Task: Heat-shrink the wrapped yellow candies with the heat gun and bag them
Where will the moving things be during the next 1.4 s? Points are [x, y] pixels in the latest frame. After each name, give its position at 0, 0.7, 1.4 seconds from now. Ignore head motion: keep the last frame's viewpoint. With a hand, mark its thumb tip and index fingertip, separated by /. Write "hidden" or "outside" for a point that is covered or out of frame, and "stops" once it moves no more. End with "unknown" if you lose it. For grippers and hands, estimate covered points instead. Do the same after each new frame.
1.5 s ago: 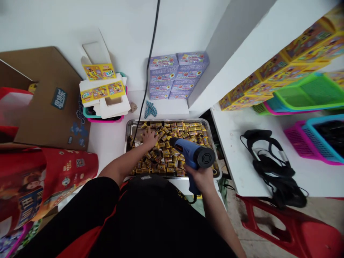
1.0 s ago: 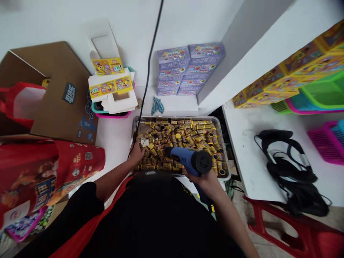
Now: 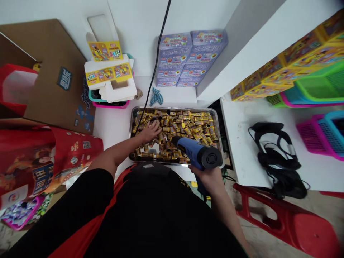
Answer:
blue heat gun: [200, 144] [200, 141] [214, 137]
left hand: [181, 140]/[186, 133] [184, 149]/[189, 146] [175, 148]/[179, 149]

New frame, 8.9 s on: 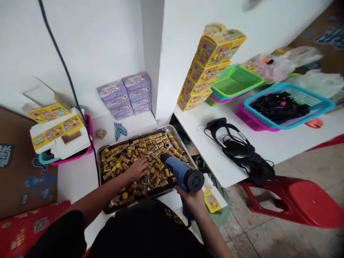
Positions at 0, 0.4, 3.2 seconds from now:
metal tray of yellow candies: [144, 166] [144, 166] [145, 174]
left hand: [172, 172]/[174, 167] [181, 143]/[179, 142] [138, 188]/[137, 192]

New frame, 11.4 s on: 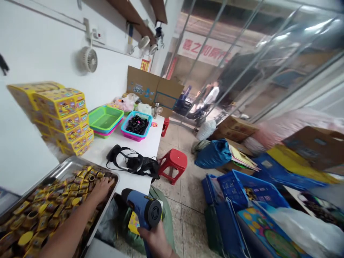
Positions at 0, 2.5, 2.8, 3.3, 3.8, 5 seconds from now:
blue heat gun: [142, 206] [83, 191] [62, 199] [56, 202] [88, 199] outside
left hand: [129, 191]/[137, 184] outside outside outside [70, 199]/[78, 191] [48, 254]/[31, 256]
right hand: [164, 235]/[165, 215] [109, 184]/[115, 179] [94, 188]/[102, 182] [84, 193]/[93, 187] [103, 195]/[112, 189] outside/[110, 241]

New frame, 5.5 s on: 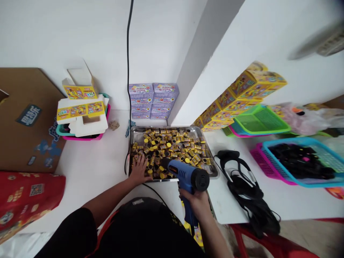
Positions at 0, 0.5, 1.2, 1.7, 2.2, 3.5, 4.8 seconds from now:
blue heat gun: [187, 176] [199, 180] [218, 180] [197, 174] [193, 167] [171, 176] [211, 191]
left hand: [177, 182]/[173, 163] [189, 165]/[187, 160] [197, 142]/[193, 136] [176, 151]/[174, 145] [168, 174]/[163, 167] [166, 180]/[166, 177] [171, 161]/[173, 154]
right hand: [206, 193]/[209, 188] [217, 197]/[220, 195] [230, 193]/[234, 195] [219, 201]/[221, 197] [210, 206]/[211, 194] [195, 195]/[198, 191] [228, 206]/[234, 206]

